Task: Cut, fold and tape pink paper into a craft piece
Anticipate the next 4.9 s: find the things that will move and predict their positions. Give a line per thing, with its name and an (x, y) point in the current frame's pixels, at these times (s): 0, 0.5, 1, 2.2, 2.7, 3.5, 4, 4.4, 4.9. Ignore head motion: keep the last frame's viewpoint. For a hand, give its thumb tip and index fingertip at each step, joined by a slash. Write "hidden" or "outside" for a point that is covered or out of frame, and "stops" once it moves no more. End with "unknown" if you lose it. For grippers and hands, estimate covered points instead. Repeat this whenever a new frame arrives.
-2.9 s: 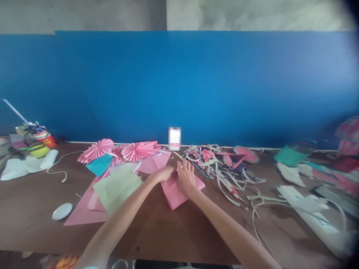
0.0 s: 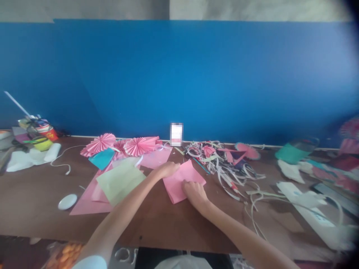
pink paper sheet: (184, 180) (182, 181) (178, 166) (177, 188) (182, 176) (181, 166) (173, 161) (183, 168) (192, 169)
left hand: (176, 168)/(176, 171) (177, 168)/(175, 171) (170, 154)/(169, 159) (178, 161)/(176, 162) (179, 154)/(176, 158) (175, 146)/(171, 150) (167, 144)/(163, 148) (180, 149)/(177, 153) (180, 150)/(173, 155)
right hand: (188, 185)/(186, 186) (207, 180)/(204, 181) (202, 159)/(200, 166) (177, 167)/(180, 169) (180, 156)/(181, 162) (192, 148)/(193, 154) (206, 140)/(209, 147) (186, 151)/(184, 155) (192, 153)/(193, 158)

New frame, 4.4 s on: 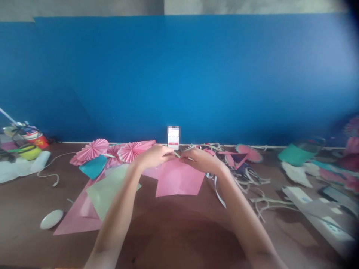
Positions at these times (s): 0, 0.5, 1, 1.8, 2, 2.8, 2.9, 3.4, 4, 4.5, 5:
pink paper sheet: (180, 178) (189, 181) (191, 182) (185, 180) (184, 184) (187, 145) (187, 143) (176, 162) (176, 153) (189, 136) (191, 137)
left hand: (175, 157)/(173, 161) (175, 158)/(168, 164) (180, 163)/(178, 167) (164, 157)/(159, 163) (170, 158)/(164, 164) unknown
right hand: (183, 159)/(181, 163) (189, 161)/(191, 167) (185, 162)/(186, 169) (207, 147)/(213, 156) (205, 143)/(205, 149) (202, 139)/(201, 140) (202, 138)/(201, 138) (180, 151)/(178, 148) (200, 141)/(201, 146) (214, 133)/(211, 136) (217, 130)/(214, 133)

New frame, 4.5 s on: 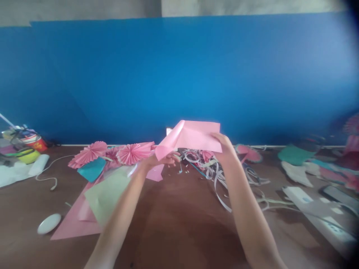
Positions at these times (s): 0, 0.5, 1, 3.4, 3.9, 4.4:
pink paper sheet: (185, 137) (187, 138) (170, 127) (169, 152) (169, 145) (159, 137)
left hand: (171, 160)/(177, 152) (174, 143)/(183, 143) (167, 139)/(168, 139) (172, 159)/(181, 166) (166, 151)/(173, 154) (161, 144)/(166, 149)
right hand: (209, 133)/(207, 137) (213, 131)/(210, 133) (189, 158)/(191, 162) unknown

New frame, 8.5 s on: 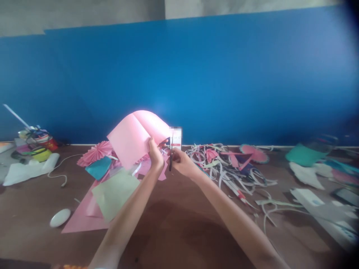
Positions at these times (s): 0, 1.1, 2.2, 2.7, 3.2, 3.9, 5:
pink paper sheet: hidden (168, 129) hidden (152, 134) (154, 132) stops
dark-handled scissors: (171, 155) (192, 139) (181, 151) (180, 152) (180, 152) stops
right hand: (169, 162)/(167, 156) (185, 143)/(192, 139) (187, 161)/(182, 154) (183, 160)/(179, 154) (182, 159)/(179, 154) (182, 158)/(177, 153) (179, 159)/(176, 154)

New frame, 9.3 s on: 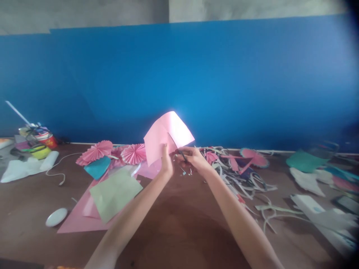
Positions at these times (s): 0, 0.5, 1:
left hand: (167, 143)/(182, 148) (172, 148)/(174, 150) unknown
right hand: (177, 157)/(175, 153) (181, 154)/(178, 149) (185, 161)/(179, 155)

